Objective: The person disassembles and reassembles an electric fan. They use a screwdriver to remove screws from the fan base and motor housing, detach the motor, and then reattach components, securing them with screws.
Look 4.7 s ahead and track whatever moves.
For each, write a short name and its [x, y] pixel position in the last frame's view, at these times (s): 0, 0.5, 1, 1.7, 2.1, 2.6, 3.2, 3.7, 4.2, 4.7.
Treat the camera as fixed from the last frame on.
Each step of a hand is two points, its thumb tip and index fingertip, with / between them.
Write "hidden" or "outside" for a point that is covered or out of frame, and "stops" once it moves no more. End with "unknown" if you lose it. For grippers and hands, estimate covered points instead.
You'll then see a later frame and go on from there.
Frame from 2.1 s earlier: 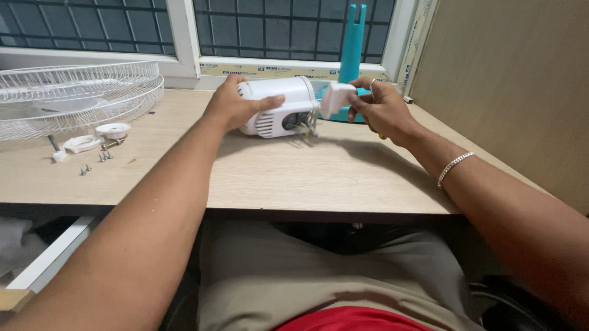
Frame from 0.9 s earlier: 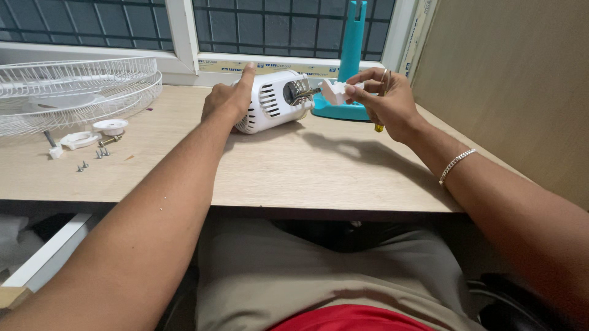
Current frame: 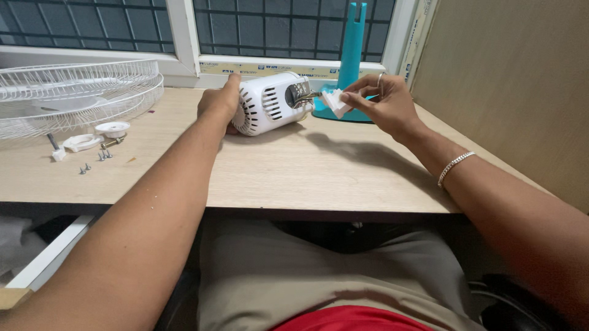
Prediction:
white plastic neck bracket: [337, 101] [339, 96] [342, 96] [338, 96] [338, 97] [337, 98] [316, 106] [312, 103] [309, 101] [304, 98]
left hand: [237, 74]/[238, 100] [237, 74]/[241, 100] [238, 75]/[241, 101] [238, 77]/[240, 102] [239, 76]/[238, 101] [239, 76]/[241, 103] [245, 70]/[245, 101] [277, 73]/[259, 85] [323, 122]/[314, 102] [303, 108]/[302, 100]
right hand: [344, 98]/[346, 95] [347, 95]/[347, 88] [348, 97]/[350, 87] [345, 108]/[344, 89] [343, 108]/[342, 90] [347, 109]/[343, 92] [320, 122]/[324, 98] [318, 120]/[331, 81] [321, 118]/[326, 82] [339, 122]/[332, 95]

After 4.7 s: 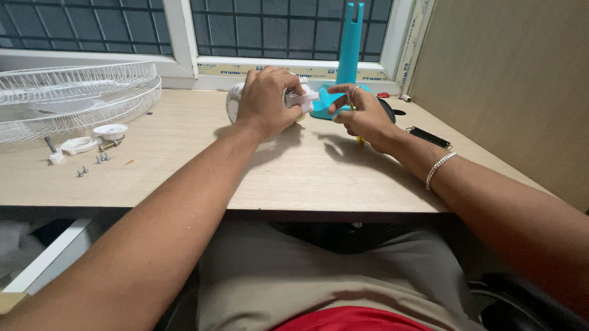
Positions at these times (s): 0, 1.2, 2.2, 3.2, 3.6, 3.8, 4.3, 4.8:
white plastic neck bracket: [302, 98] [288, 95] [275, 82] [280, 89] [295, 102] [304, 103] [305, 121] [307, 123]
yellow screwdriver: [358, 136] [330, 124] [332, 125] [331, 126] [339, 123] [341, 121] [335, 116] [338, 122]
left hand: [302, 108]/[300, 100] [306, 119]/[287, 95] [257, 79]/[248, 78] [265, 88]/[255, 84] [280, 97]/[266, 92] [288, 100]/[265, 87] [286, 97]/[253, 77] [285, 113]/[243, 74]
right hand: [338, 122]/[331, 94] [328, 135]/[318, 121] [329, 135]/[319, 123] [326, 132]/[322, 124] [328, 130]/[321, 121] [324, 129]/[321, 104] [320, 128]/[317, 121] [314, 134]/[310, 118]

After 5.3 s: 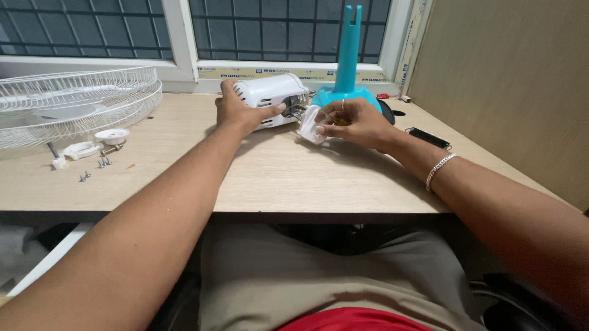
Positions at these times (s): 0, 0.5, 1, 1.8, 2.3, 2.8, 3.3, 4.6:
white fan motor housing: [271, 100] [276, 103] [294, 101] [300, 100] [319, 99] [313, 96] [312, 106] [284, 110]
white plastic neck bracket: [312, 124] [310, 107] [315, 97] [317, 93] [324, 75] [277, 89] [277, 110] [208, 99]
yellow screwdriver: [338, 120] [344, 124] [351, 128] [353, 129] [357, 132] hidden hidden hidden
left hand: [281, 111]/[234, 82] [291, 113]/[239, 86] [314, 132]/[300, 65] [313, 122]/[299, 78] [332, 112]/[305, 74] [293, 115]/[273, 83] [285, 129]/[289, 114] [178, 64]/[188, 92]
right hand: [319, 131]/[317, 121] [318, 121]/[320, 105] [327, 114]/[325, 91] [332, 95]/[341, 94] [338, 93]/[342, 90] [311, 134]/[336, 78] [316, 145]/[335, 84] [329, 111]/[330, 101]

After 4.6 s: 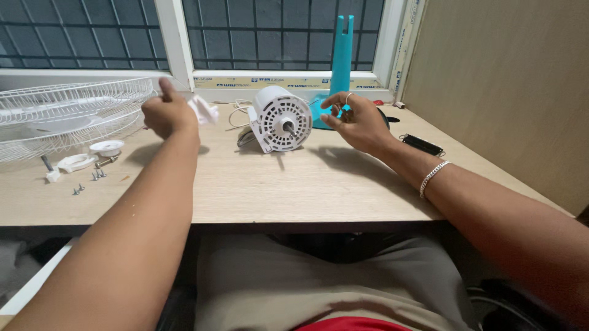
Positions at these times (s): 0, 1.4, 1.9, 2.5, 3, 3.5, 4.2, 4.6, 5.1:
white plastic neck bracket: [202, 110] [407, 106] [420, 131] stops
yellow screwdriver: hidden hidden hidden [367, 84] [331, 104] [331, 112] [328, 111] [325, 110] [350, 113]
left hand: [173, 75]/[183, 103] [267, 107]/[271, 86] [282, 115]/[274, 93] [283, 108]/[269, 93] [278, 126]/[267, 95] [286, 134]/[267, 112] [289, 132]/[268, 113] [286, 133]/[267, 113] [292, 122]/[265, 112]
right hand: [323, 119]/[324, 109] [420, 98]/[431, 105] [421, 115]/[447, 121] [361, 94]/[355, 70] [307, 104]/[307, 102] [311, 106]/[312, 105] [312, 108]/[313, 105] [313, 111]/[315, 104] [328, 114]/[333, 112]

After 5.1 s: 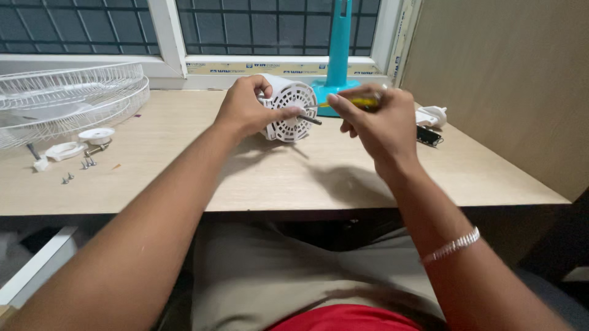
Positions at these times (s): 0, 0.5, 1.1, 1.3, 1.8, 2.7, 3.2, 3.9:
white fan motor housing: [286, 109] [296, 134] [294, 131] stops
yellow screwdriver: [354, 103] [375, 126] [353, 123] [349, 128] [344, 131] [342, 127] [342, 127] [354, 115]
left hand: [295, 112]/[266, 102] [312, 149]/[272, 137] [303, 139]/[268, 137] stops
right hand: [332, 104]/[337, 101] [368, 118]/[364, 119] [332, 120]/[346, 114] [327, 127]/[341, 118] [325, 136]/[346, 102] [335, 132]/[347, 104] [336, 133]/[354, 99] [357, 122]/[371, 92]

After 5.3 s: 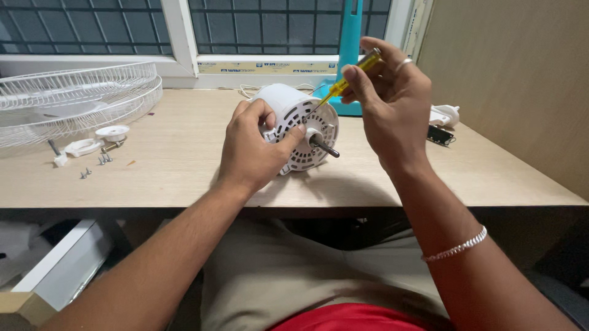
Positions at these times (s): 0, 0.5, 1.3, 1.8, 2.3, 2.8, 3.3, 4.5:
yellow screwdriver: [346, 81] [367, 116] [361, 119] [355, 122] [356, 127] [332, 139] [336, 141] [336, 144]
left hand: [300, 129]/[269, 132] [301, 131]/[270, 132] [299, 129]/[271, 132] [296, 127]/[270, 132] [297, 128]/[270, 130] [300, 129]/[294, 115] stops
right hand: [349, 71]/[361, 44] [374, 107]/[381, 105] [365, 114]/[380, 109] [359, 119]/[377, 114] [361, 119]/[375, 124] [342, 141]/[336, 141] [333, 145]/[327, 144] [329, 150]/[327, 140]

